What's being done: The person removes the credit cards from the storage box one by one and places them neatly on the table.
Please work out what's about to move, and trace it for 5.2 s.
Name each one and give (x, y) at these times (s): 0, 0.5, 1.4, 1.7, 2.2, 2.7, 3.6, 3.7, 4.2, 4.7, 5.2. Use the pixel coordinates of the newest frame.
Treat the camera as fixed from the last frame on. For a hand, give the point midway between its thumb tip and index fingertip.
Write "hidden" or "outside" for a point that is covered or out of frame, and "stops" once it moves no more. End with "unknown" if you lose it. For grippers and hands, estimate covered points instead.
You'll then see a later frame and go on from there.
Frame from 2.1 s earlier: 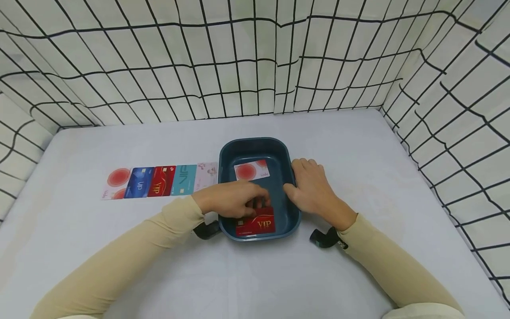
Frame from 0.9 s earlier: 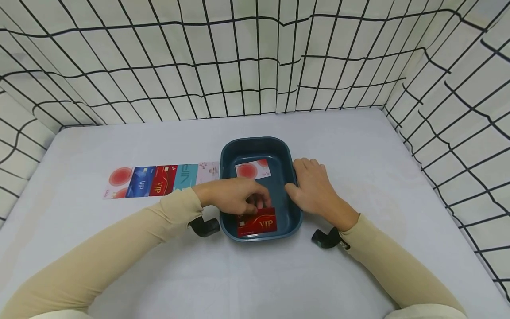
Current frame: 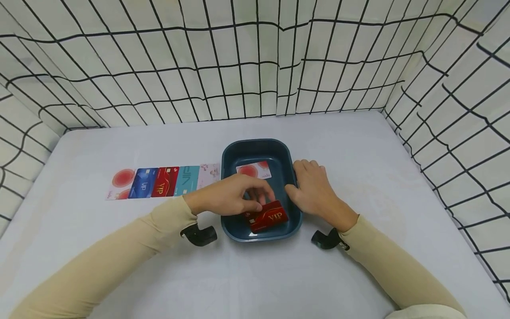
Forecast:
red VIP card: (267, 216) (272, 211) (262, 199) (257, 197) (250, 191) (238, 185) (224, 179) (221, 180) (219, 191) (210, 197) (204, 198)
left hand: (258, 204) (259, 200) (245, 187) (239, 184) (230, 181) (218, 174) (203, 168) (200, 170) (198, 180) (190, 187) (184, 189)

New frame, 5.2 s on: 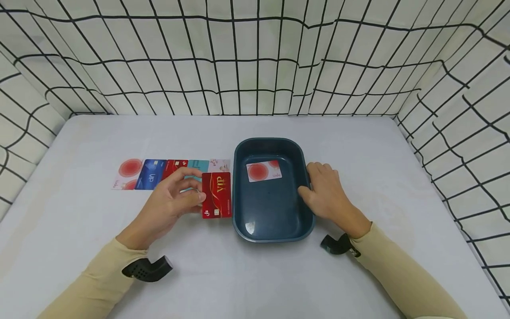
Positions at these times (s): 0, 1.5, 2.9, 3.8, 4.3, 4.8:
red VIP card: (216, 195) (212, 202) (213, 207) stops
left hand: (196, 184) (194, 192) (196, 198) (197, 200) (195, 200) (199, 200)

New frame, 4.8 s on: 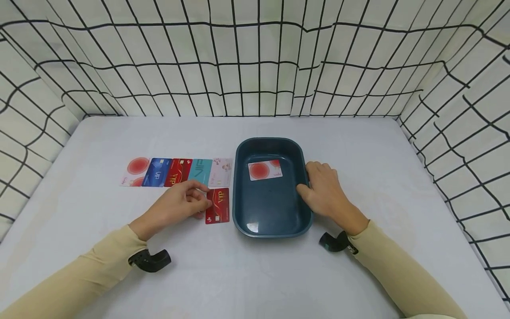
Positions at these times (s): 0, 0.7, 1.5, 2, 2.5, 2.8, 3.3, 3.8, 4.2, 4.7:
left hand: (202, 197) (211, 181) (236, 157) (249, 144) (256, 141) (261, 143) (263, 152) (264, 157) (262, 161) (264, 165)

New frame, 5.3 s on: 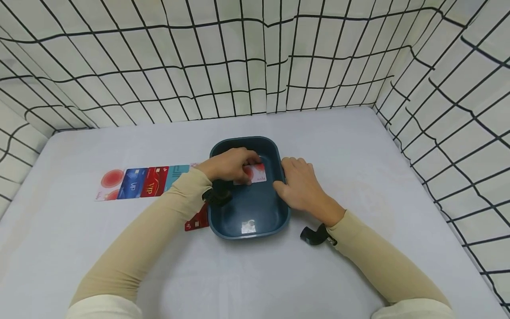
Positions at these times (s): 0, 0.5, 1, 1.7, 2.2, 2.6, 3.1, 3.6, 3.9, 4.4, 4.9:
white card with red circles: (251, 174) (253, 174) (252, 173) (246, 176) (245, 179) (248, 180) (251, 181) (251, 180) (249, 178) (244, 179) (240, 179)
left hand: (246, 171) (248, 172) (248, 165) (245, 166) (243, 171) (243, 172) (239, 173) (240, 172) (237, 171) (229, 171) (222, 172)

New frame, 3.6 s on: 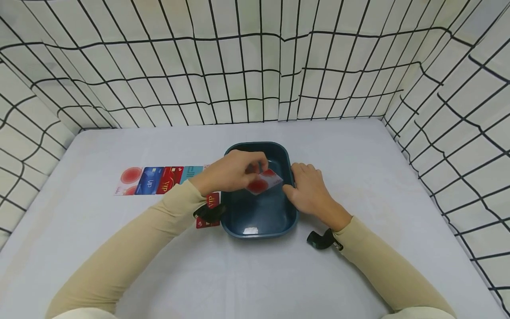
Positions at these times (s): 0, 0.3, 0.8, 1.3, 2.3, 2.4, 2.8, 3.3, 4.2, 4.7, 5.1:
white card with red circles: (263, 182) (261, 180) (257, 180) (253, 180) (243, 190) (239, 191) (229, 192) (220, 198) (201, 204) (195, 207) (187, 205)
left hand: (252, 174) (250, 172) (242, 172) (236, 173) (224, 181) (222, 182) (211, 184) (201, 190) (183, 197) (178, 199) (171, 199)

